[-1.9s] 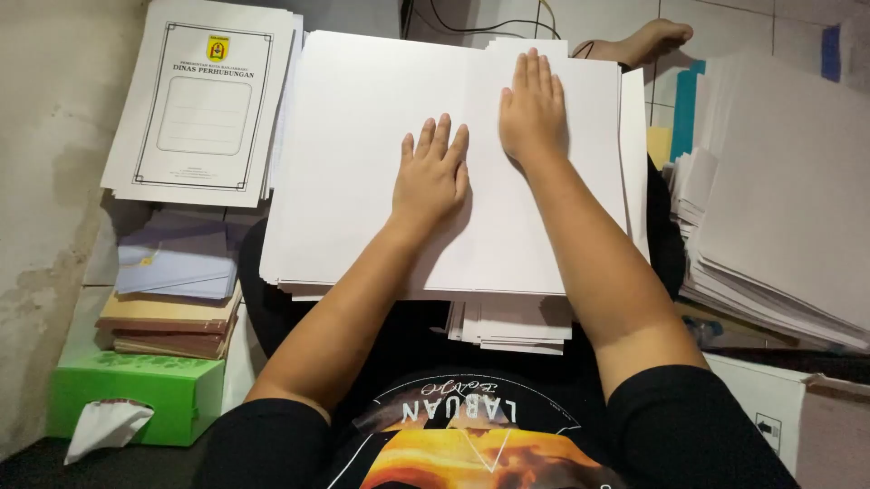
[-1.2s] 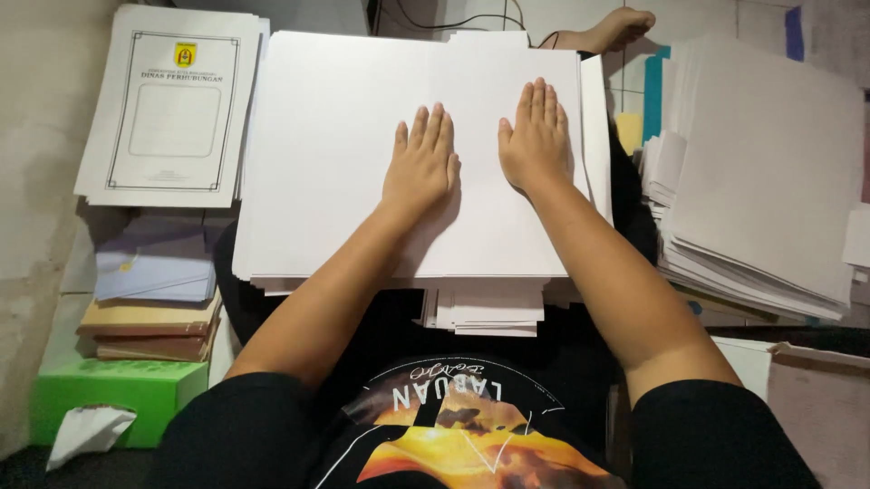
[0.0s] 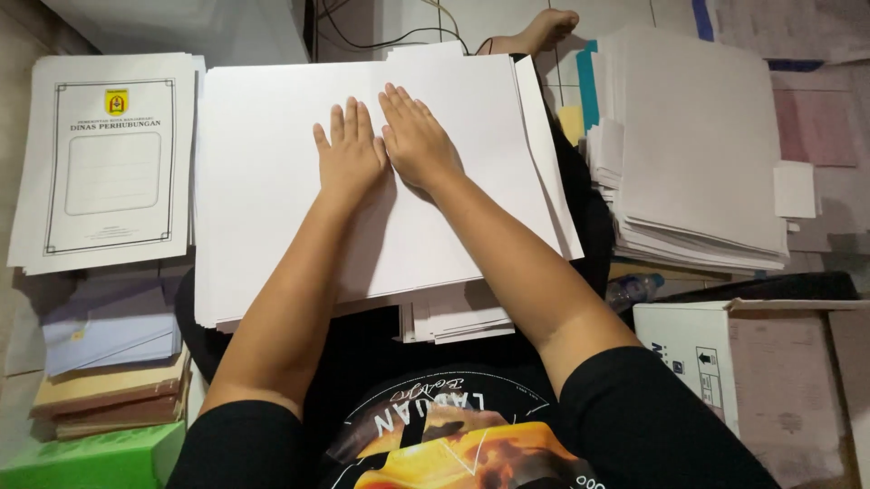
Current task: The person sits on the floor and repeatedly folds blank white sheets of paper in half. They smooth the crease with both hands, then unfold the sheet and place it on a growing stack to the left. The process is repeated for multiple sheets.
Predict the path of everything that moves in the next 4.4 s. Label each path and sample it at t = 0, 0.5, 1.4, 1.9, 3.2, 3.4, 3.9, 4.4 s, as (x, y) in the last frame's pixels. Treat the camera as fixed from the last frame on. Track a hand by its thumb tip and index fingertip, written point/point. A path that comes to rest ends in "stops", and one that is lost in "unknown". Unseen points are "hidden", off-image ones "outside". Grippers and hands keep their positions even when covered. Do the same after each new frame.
white printed folder with yellow crest: (111, 168) (111, 168) (107, 158) (100, 156) (455, 161) (453, 161) (450, 159) (438, 144)
left hand: (377, 138)/(360, 104) (381, 129)/(366, 99) (202, 196)/(160, 193) (127, 196)/(130, 207) (397, 194)/(381, 143) (402, 199)/(380, 142) (402, 200)/(379, 144) (397, 184)/(383, 144)
right hand: (387, 127)/(381, 94) (391, 128)/(385, 99) (317, 177)/(308, 132) (314, 179)/(311, 135) (513, 185)/(547, 131) (510, 187)/(543, 142) (499, 182)/(524, 123) (405, 214)/(396, 172)

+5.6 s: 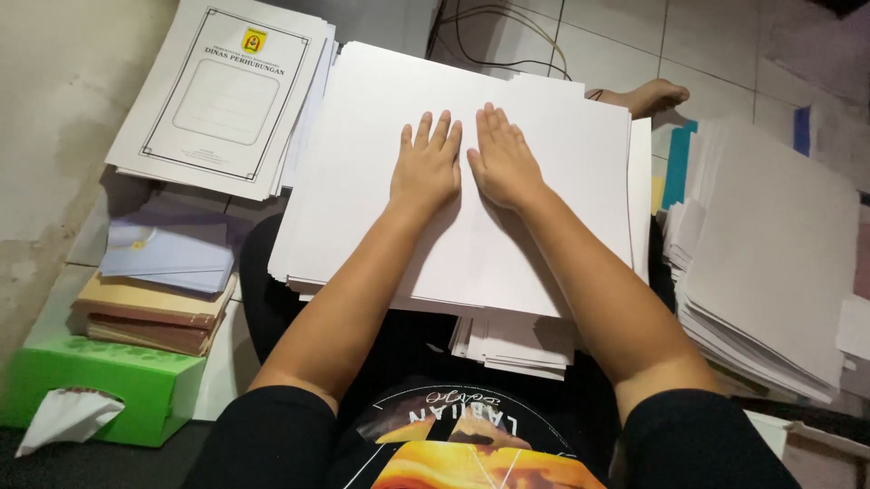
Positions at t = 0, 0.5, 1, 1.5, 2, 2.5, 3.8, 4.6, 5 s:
white printed folder with yellow crest: (459, 179) (465, 183) (466, 185) (468, 188) (470, 185) (470, 185) (471, 185) (381, 150) (381, 150)
left hand: (454, 154)/(459, 125) (464, 165)/(464, 133) (479, 195)/(484, 161) (497, 152)/(491, 116) (475, 251)/(468, 206) (471, 243)/(466, 200) (477, 258)/(483, 218) (272, 197)/(241, 151) (251, 203)/(246, 173)
right hand: (468, 150)/(481, 115) (474, 177)/(482, 143) (499, 183)/(507, 150) (509, 178)/(522, 142) (468, 191)/(470, 151) (525, 118)/(560, 92) (562, 159)/(600, 137) (423, 184)/(445, 144) (423, 185)/(443, 145)

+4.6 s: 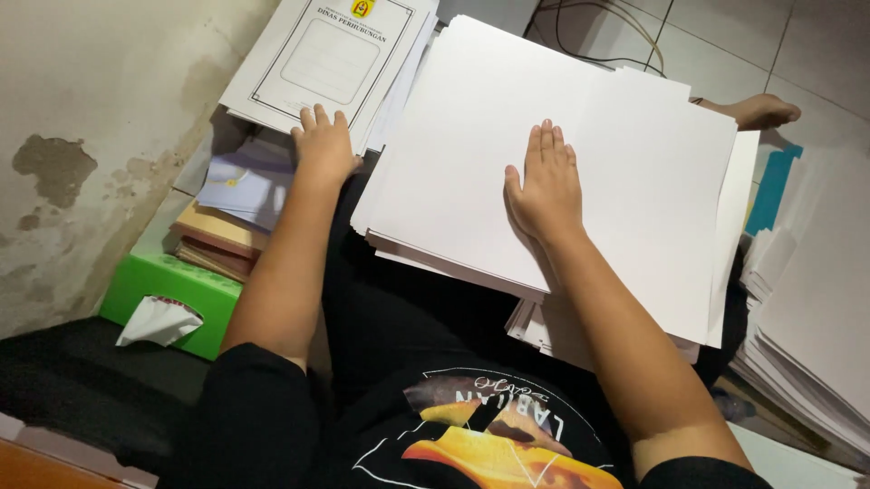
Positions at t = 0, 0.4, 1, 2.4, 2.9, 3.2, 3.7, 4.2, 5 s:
white printed folder with yellow crest: (330, 58) (328, 70) (534, 96) (648, 202) (656, 181) (680, 181) (667, 198) (655, 192) (633, 157)
left hand: (356, 161)/(337, 114) (336, 164)/(336, 136) (588, 264)/(612, 257) (569, 235)/(579, 172) (556, 192)/(575, 171) (566, 216)/(577, 172) (569, 224)/(577, 163) (571, 219)/(581, 167) (556, 199)/(576, 163)
right hand: (510, 167)/(536, 132) (509, 168)/(534, 132) (695, 177)/(615, 112) (710, 259)/(749, 231) (831, 218)/(746, 183) outside/(769, 177) (808, 233)/(756, 218) (715, 238)/(680, 222) (559, 230)/(568, 200)

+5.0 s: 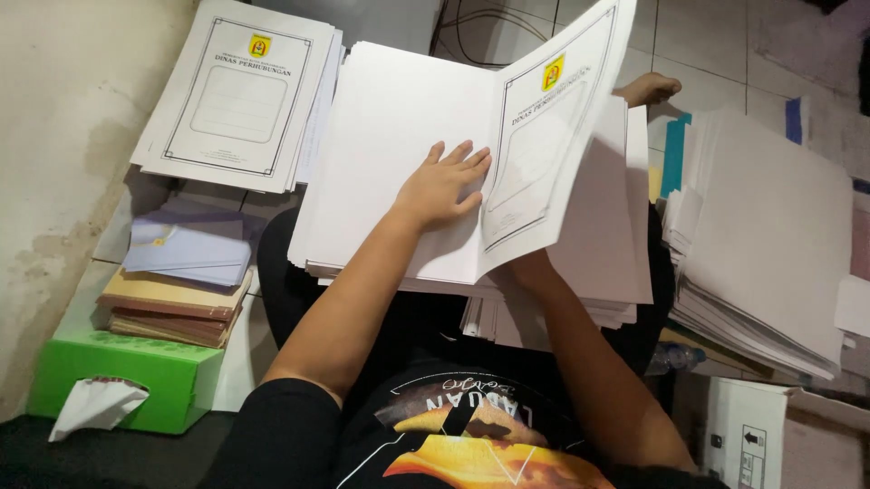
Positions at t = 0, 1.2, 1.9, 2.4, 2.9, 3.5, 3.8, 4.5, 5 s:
white printed folder with yellow crest: (541, 147) (475, 178) (479, 184) (480, 187) (478, 183) (475, 181) (476, 181) (483, 179) (471, 185)
left hand: (480, 197)/(493, 161) (460, 205)/(455, 172) (452, 202)/(455, 170) (490, 167)/(488, 137) (490, 128)/(494, 100) (481, 126)/(485, 104) (473, 123)/(474, 109) (481, 235)/(480, 201) (512, 109)/(501, 81)
right hand: (486, 226)/(492, 196) (470, 177)/(484, 144) (467, 184)/(479, 150) (510, 250)/(535, 215) (536, 228)/(566, 201) (497, 128)/(518, 102) (521, 113)/(545, 94) (558, 156)/(596, 142) (561, 155)/(599, 141)

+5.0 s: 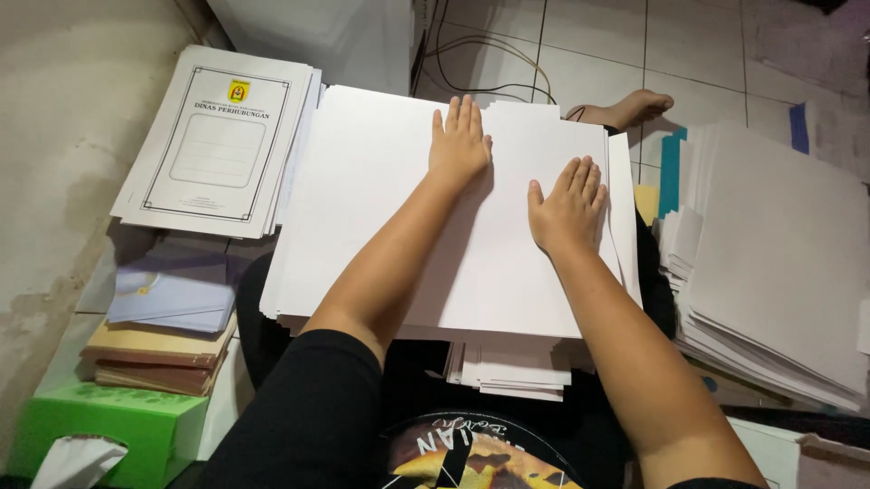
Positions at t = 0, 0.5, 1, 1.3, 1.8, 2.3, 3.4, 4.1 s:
white printed folder with yellow crest: (215, 144) (215, 144) (209, 148) (217, 149) (209, 149) (488, 173) (539, 218) (537, 222)
left hand: (487, 136)/(474, 108) (435, 264)/(448, 232) (269, 219)/(233, 189) (271, 229)/(247, 222) (206, 196)/(208, 203) (546, 345)/(551, 324) (471, 237)/(467, 197) (468, 245)/(464, 199)
right hand: (536, 182)/(576, 165) (471, 207)/(491, 173) (360, 243)/(373, 196) (360, 241)/(373, 196) (362, 243)/(374, 197) (532, 224)/(541, 187) (595, 260)/(605, 209) (600, 272)/(622, 232)

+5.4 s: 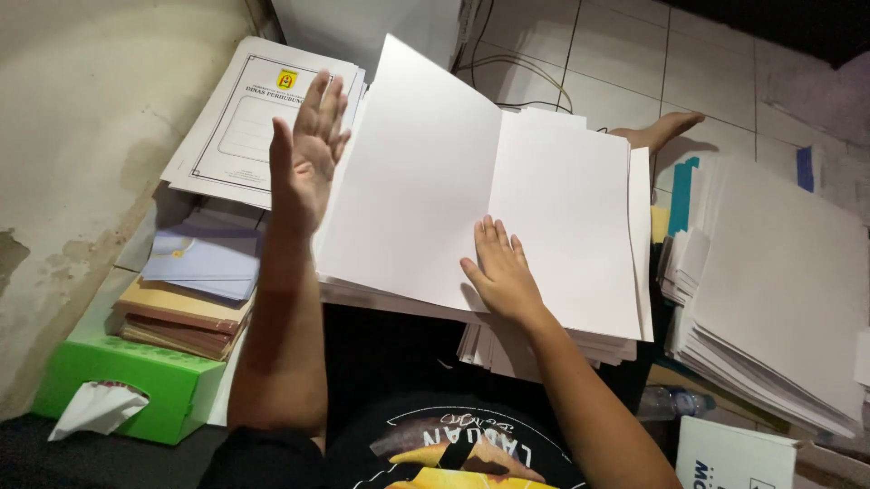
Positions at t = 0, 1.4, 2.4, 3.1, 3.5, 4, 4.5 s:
left hand: (269, 121)/(324, 69) (473, 184)/(479, 158) (465, 173)/(475, 157) (461, 174)/(472, 157) (464, 174)/(473, 160) (494, 229)/(494, 198) (512, 175)/(497, 145)
right hand: (460, 259)/(477, 227) (485, 192)/(495, 162) (468, 253)/(486, 212) (482, 141)/(499, 115) (530, 165)/(542, 142) (578, 183)/(610, 170) (579, 182)/(611, 168)

